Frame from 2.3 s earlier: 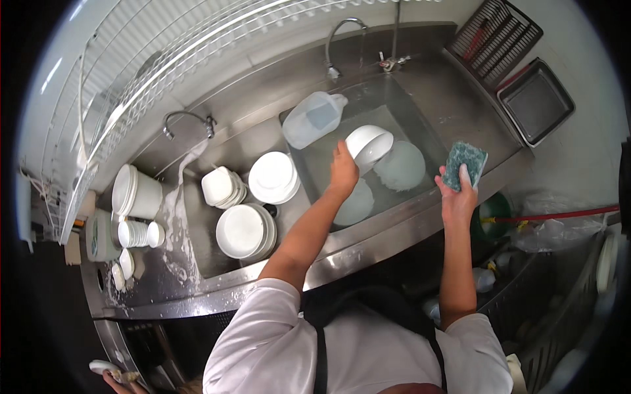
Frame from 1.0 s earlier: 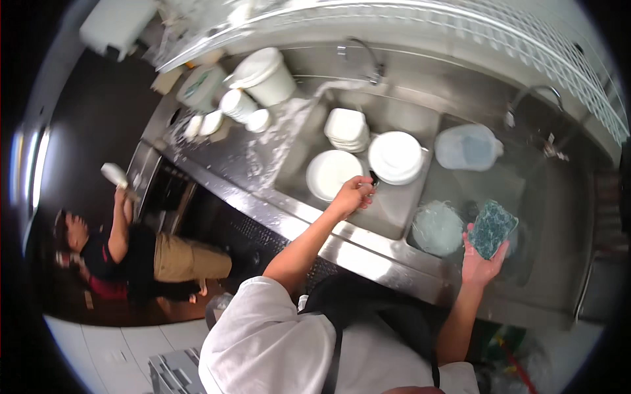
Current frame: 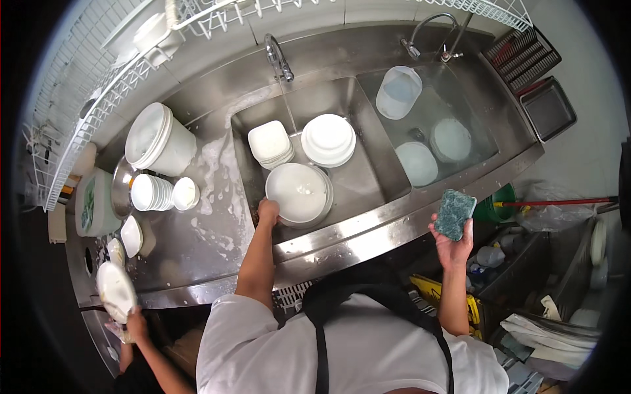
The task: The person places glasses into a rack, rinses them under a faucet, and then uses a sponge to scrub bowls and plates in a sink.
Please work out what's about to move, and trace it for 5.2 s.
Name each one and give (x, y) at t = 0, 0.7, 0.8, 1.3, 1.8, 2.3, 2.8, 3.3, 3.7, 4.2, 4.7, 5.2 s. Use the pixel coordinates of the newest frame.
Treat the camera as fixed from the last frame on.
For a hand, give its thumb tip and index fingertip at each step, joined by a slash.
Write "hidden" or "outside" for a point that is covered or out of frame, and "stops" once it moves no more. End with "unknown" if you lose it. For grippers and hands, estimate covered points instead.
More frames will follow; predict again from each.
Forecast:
green and blue sponge: (455, 214) (344, 141) (310, 134) (299, 170) (304, 127) (293, 134) (293, 116) (294, 100) (405, 145) (495, 178) (501, 186) (443, 149)
large round white bowl: (297, 192) (296, 167) (306, 159) (293, 150) (280, 169) (269, 167) (261, 145) (288, 158) (347, 124) (442, 115) (438, 140) (454, 140)
left hand: (276, 206)/(275, 201) (261, 175)/(258, 170) (271, 168)/(268, 163) (269, 165)/(263, 158) (247, 179)/(250, 170) (252, 175)/(248, 176) (230, 166)/(220, 165) (261, 187)/(255, 162) (317, 153)/(312, 138) (419, 127)/(419, 111) (423, 159)/(419, 149) (296, 178)/(287, 181)
right hand: (472, 220)/(455, 203) (336, 146)/(335, 138) (312, 143)/(307, 125) (304, 181)/(291, 164) (304, 137)/(293, 121) (292, 153)/(280, 130) (299, 139)/(301, 120) (300, 109)/(292, 93) (395, 144)/(402, 138) (491, 174)/(494, 170) (507, 186)/(501, 180) (462, 147)/(440, 138)

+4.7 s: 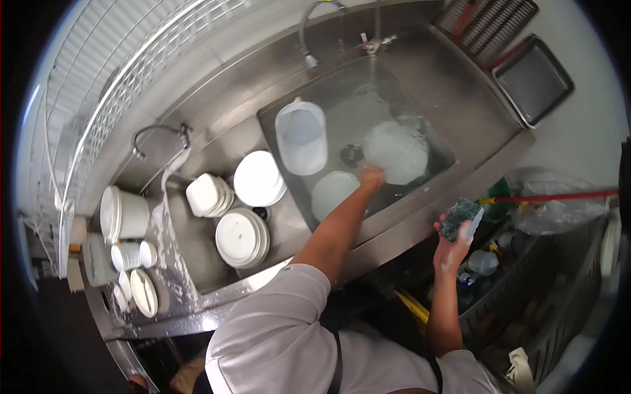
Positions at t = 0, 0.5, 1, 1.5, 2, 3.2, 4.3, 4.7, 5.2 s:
green and blue sponge: (461, 220) (353, 190) (329, 248) (328, 241) (235, 200) (147, 191) (226, 185) (231, 209) (255, 157)
large round white bowl: (240, 237) (240, 237) (262, 226) (246, 231) (194, 225) (169, 237) (222, 219) (207, 215) (215, 198)
left hand: (383, 176)/(379, 163) (238, 220)/(234, 221) (247, 220)/(245, 216) (228, 225)/(228, 219) (193, 226)/(187, 213) (166, 240)/(174, 231) (198, 225)/(210, 215) (198, 221)/(195, 219) (201, 216)/(187, 196)
right hand: (469, 221)/(465, 209) (375, 186)/(350, 175) (343, 247)/(330, 231) (343, 241)/(330, 226) (227, 212)/(235, 177) (140, 186)/(139, 180) (221, 197)/(218, 187) (229, 215)/(225, 200) (249, 175)/(254, 152)

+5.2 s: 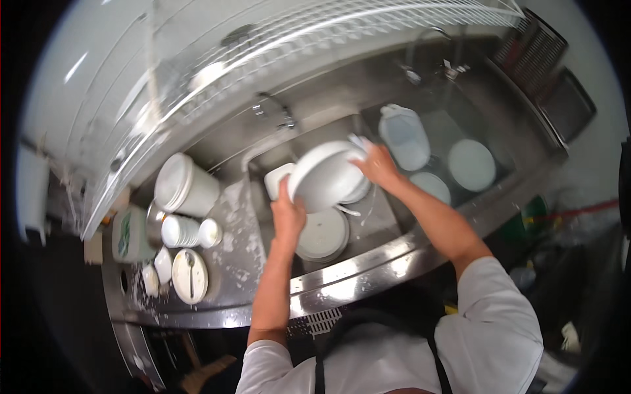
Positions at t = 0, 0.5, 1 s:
green and blue sponge: (359, 147) (518, 156) (517, 201)
large round white bowl: (327, 176) (453, 147) (461, 167)
left hand: (296, 198)/(288, 174) (433, 142)/(436, 129) (445, 173)/(438, 159)
right hand: (352, 163)/(357, 143) (512, 152)/(519, 147) (519, 197)/(520, 193)

